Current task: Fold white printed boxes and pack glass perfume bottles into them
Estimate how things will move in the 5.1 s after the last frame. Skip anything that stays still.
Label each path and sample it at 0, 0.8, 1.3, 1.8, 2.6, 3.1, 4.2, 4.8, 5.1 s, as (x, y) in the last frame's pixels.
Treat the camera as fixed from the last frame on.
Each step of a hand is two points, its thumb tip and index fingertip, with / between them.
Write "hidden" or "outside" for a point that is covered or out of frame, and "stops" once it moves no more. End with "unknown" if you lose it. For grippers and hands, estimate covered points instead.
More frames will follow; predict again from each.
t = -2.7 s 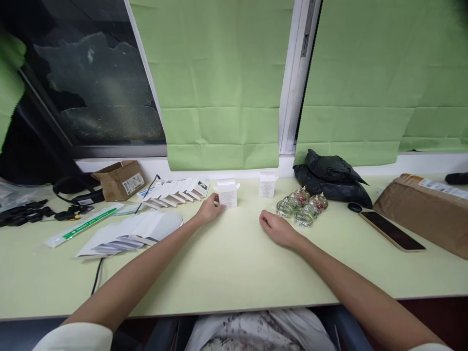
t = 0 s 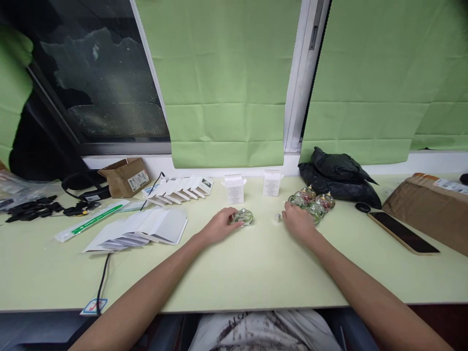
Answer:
round greenish glass perfume bottle: hidden (245, 217) (246, 219) (248, 222) (249, 223) stops
small silver bottle cap: (279, 216) (278, 218) (265, 210) (262, 212) (259, 215) (259, 216) (257, 214) (253, 215) (253, 214)
right hand: (286, 212)/(288, 211) (288, 216)/(285, 214) (268, 211)/(264, 209) (265, 213)/(262, 211) (263, 215)/(261, 214) (263, 216)/(261, 219) (262, 216)/(258, 211) (257, 224)/(254, 218) (258, 222)/(255, 217)

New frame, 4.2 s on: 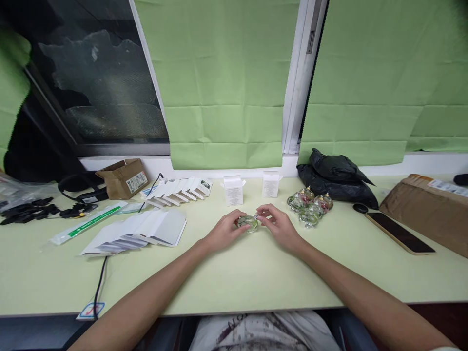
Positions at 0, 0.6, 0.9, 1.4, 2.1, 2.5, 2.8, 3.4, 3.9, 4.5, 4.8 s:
white printed perfume box: (233, 192) (233, 192) (233, 192) (233, 192) (233, 192) (233, 196) (235, 204) (236, 210) (237, 208) (246, 210) (250, 214)
round greenish glass perfume bottle: (249, 223) (251, 225) (252, 225) (257, 217) (256, 219) (256, 219) (256, 219) (256, 219) (256, 219) (262, 207) (255, 211)
left hand: (250, 225)/(250, 222) (251, 229)/(249, 224) (231, 206)/(225, 189) (231, 203)/(223, 185) (228, 198)/(225, 189) (230, 201)/(230, 199) (232, 202)/(234, 198) (232, 206)/(235, 204) (233, 210)/(236, 203) (240, 220)/(247, 210) (244, 225)/(246, 219)
right hand: (260, 218)/(257, 213) (256, 225)/(253, 219) (257, 224)/(254, 218) (261, 217)/(260, 212) (261, 218)/(259, 213) (261, 218)/(259, 213) (260, 219)/(258, 213) (259, 219)/(258, 214) (259, 221)/(258, 214) (270, 212)/(267, 203) (264, 217)/(259, 207)

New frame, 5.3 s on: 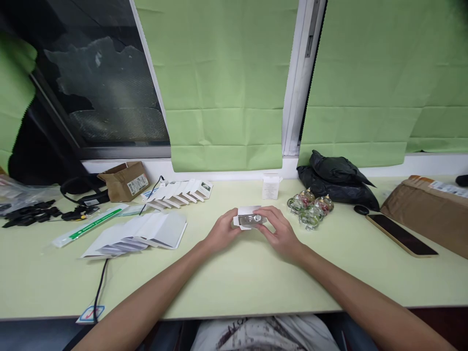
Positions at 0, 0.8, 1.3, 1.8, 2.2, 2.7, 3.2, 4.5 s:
left hand: (247, 226)/(248, 217) (252, 227)/(251, 220) (253, 228)/(248, 224) (252, 225)/(248, 223) (252, 225)/(248, 221) (251, 223)/(250, 216) (255, 231)/(258, 225) (237, 211)/(232, 204)
right hand: (259, 225)/(254, 214) (263, 220)/(260, 214) (264, 219)/(263, 216) (264, 218)/(260, 215) (263, 219)/(255, 216) (259, 224)/(254, 211) (256, 231)/(254, 210) (280, 205)/(277, 198)

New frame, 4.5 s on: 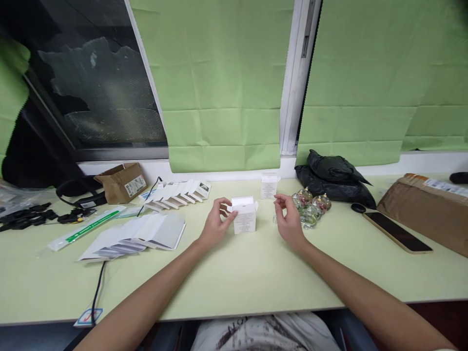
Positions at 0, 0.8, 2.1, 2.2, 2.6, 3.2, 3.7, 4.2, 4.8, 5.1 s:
white printed perfume box: (245, 216) (248, 216) (251, 219) (250, 220) (249, 220) (247, 213) (254, 225) stops
left hand: (235, 211)/(231, 204) (243, 226)/(245, 221) (242, 229)/(250, 226) (243, 229)/(250, 225) (243, 231)/(250, 225) (240, 223)/(246, 219) (250, 225)/(251, 215) (249, 229)/(250, 219) stops
right hand: (279, 204)/(275, 197) (270, 214)/(259, 208) (260, 225)/(254, 220) (260, 225)/(253, 222) (259, 228)/(250, 226) (252, 228)/(248, 215) (254, 223)/(255, 215) (255, 222)/(259, 221) stops

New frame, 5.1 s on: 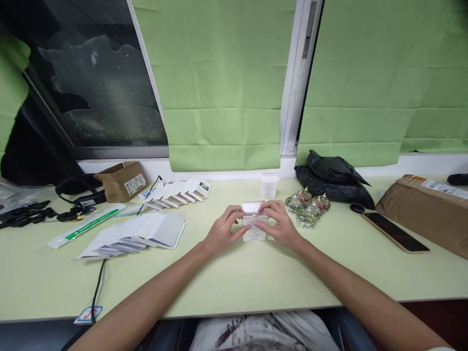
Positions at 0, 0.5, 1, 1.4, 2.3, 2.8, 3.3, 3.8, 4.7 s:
right hand: (257, 223)/(257, 219) (265, 215)/(261, 210) (262, 217)/(259, 219) (262, 218)/(259, 215) (267, 214)/(265, 209) (265, 216)/(261, 213) (264, 220)/(261, 217) (265, 213)/(268, 200) (263, 218)/(255, 217)

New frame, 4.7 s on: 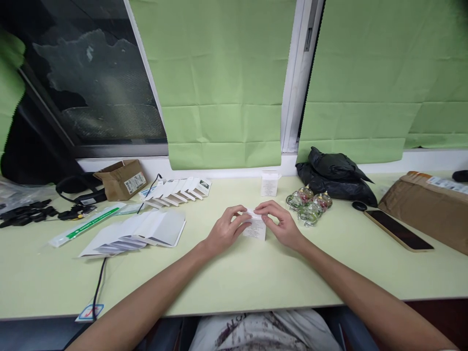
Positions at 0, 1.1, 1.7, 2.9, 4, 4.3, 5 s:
white printed perfume box: (254, 225) (252, 215) (239, 208) (234, 203) (234, 186) stops
left hand: (246, 224)/(250, 218) (245, 225)/(245, 215) (243, 221)/(237, 217) (231, 211)/(224, 212) (226, 195)/(225, 194) (227, 200)/(228, 199) (235, 213)/(235, 210)
right hand: (264, 216)/(255, 215) (259, 224)/(257, 215) (258, 226)/(254, 215) (259, 225)/(255, 218) (259, 226)/(254, 220) (260, 224)/(255, 219) (262, 219)/(260, 214)

